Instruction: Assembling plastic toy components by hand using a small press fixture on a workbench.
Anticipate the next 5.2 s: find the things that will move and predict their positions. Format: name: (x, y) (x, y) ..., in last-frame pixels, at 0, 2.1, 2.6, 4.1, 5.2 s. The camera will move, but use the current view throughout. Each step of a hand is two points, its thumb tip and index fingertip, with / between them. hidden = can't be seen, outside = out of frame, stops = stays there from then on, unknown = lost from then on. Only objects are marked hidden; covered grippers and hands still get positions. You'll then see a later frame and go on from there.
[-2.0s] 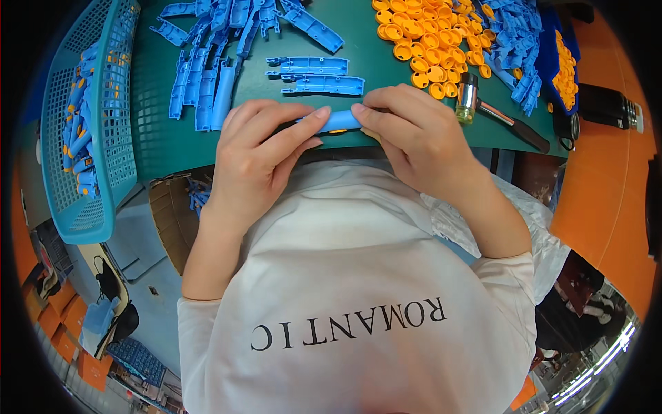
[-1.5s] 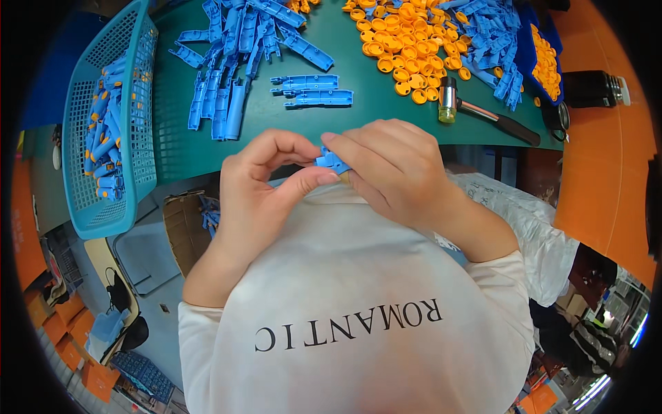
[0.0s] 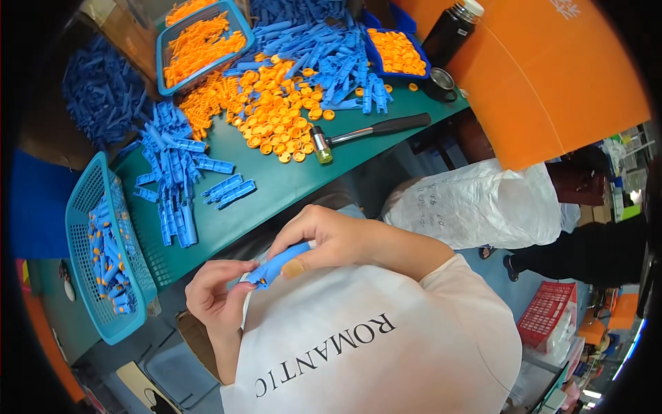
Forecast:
blue plastic toy tube: (279, 265) (248, 218) (251, 219) (248, 211) hidden
round orange cap: hidden (291, 155) (241, 216) (247, 206) hidden
small mallet with black handle: (362, 132) (362, 132) (362, 132) (296, 181) (362, 132)
left hand: (252, 279)/(239, 273) (253, 222)/(245, 208) (256, 221)/(244, 208) (258, 213)/(222, 199) (225, 206)/(222, 185)
right hand: (288, 279)/(274, 268) (292, 162)/(295, 150) (249, 222)/(235, 211) (327, 186)/(292, 174) (360, 138)/(355, 127)

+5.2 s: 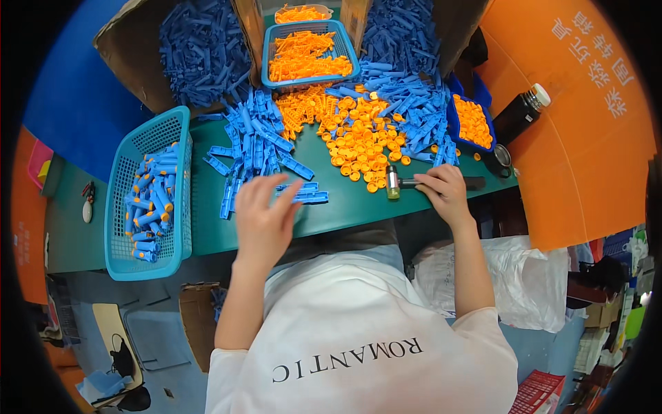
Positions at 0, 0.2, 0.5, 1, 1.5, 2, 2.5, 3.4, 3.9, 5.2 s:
blue lower half-shell: (310, 198) (314, 203) (327, 209) (326, 211) (324, 219) (323, 223) (321, 223) (326, 219) (326, 212) (321, 215)
orange ribbed insert: hidden hidden hidden (321, 120) (332, 191) (319, 219) (320, 221) (321, 219) (324, 212) (317, 213)
blue upper half-shell: hidden hidden hidden hidden hidden hidden hidden hidden (413, 152) (337, 204)
left hand: (293, 204)/(299, 185) (303, 210)/(306, 206) (317, 216)/(314, 209) (319, 225)/(309, 198) (312, 232)/(308, 215) (314, 233)/(308, 208) (313, 230)/(311, 209) (309, 229)/(313, 213) (312, 220)/(322, 212) (313, 228)/(296, 186)
right hand: (422, 188)/(421, 177) (407, 180)/(407, 164) (341, 140)/(342, 129) (320, 120)/(325, 117) (345, 196)/(331, 181) (334, 226)/(326, 218) (336, 227)/(326, 220) (408, 175)/(407, 159) (414, 153)/(412, 141) (358, 207)/(354, 194)

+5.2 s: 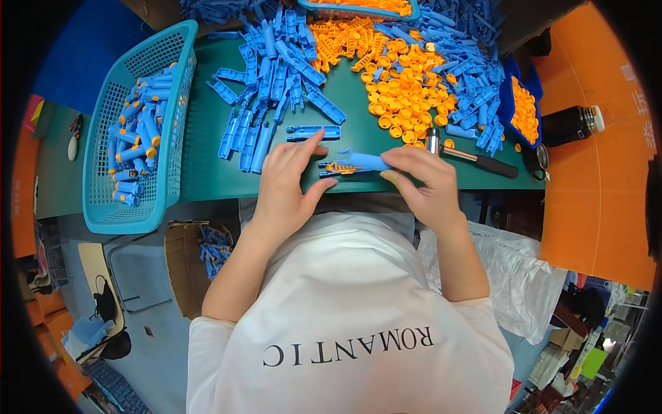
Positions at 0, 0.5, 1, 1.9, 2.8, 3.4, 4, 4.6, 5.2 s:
blue lower half-shell: (344, 171) (344, 170) (345, 171) (348, 183) (349, 235) (364, 288) (365, 277) (308, 174) (325, 169)
orange ribbed insert: (340, 168) (343, 171) (346, 174) (356, 186) (348, 233) hidden hidden (321, 169) hidden
blue upper half-shell: (366, 161) (346, 164) (346, 165) (347, 178) (350, 223) (364, 280) (365, 269) (307, 168) (325, 163)
round orange cap: hidden hidden hidden hidden (409, 152) (409, 152) (409, 152) (409, 150) (375, 154)
left hand: (331, 184)/(320, 131) (327, 175)/(328, 136) (326, 175)/(326, 144) (339, 186)/(342, 164) (313, 222)/(309, 230) (336, 299)/(343, 284) (354, 291)/(353, 247) (317, 177)/(314, 158) (332, 174)/(324, 156)
right hand: (390, 171)/(390, 155) (368, 173)/(363, 162) (369, 174)/(364, 164) (357, 184)/(351, 160) (357, 243)/(362, 212) (362, 301)/(353, 281) (366, 289)/(365, 257) (414, 156)/(419, 144) (376, 162)/(375, 155)

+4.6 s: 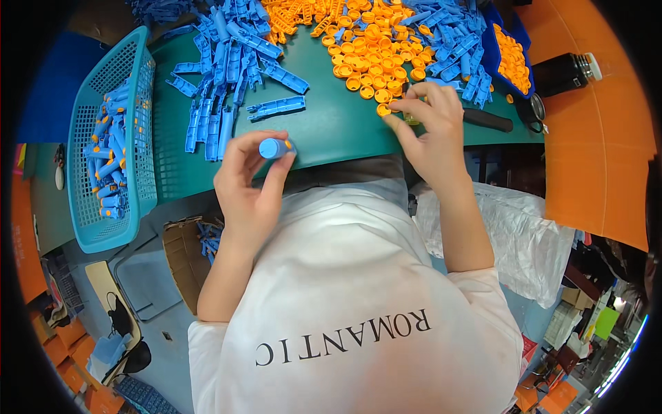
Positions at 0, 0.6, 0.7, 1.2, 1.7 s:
blue lower half-shell: (275, 152) (295, 144) (295, 139) (304, 144) (304, 141)
blue upper half-shell: (273, 146) (294, 138) (294, 133) (304, 138) (301, 137)
round orange cap: (384, 110) (346, 120) (344, 122) (336, 120) (299, 135)
left hand: (286, 155)/(278, 134) (304, 148)/(291, 131) (302, 144)/(290, 128) (306, 151)/(302, 132) (305, 148)/(306, 118)
right hand: (393, 117)/(396, 103) (352, 129)/(349, 121) (353, 134)/(349, 125) (344, 126)/(340, 112) (316, 140)/(297, 129)

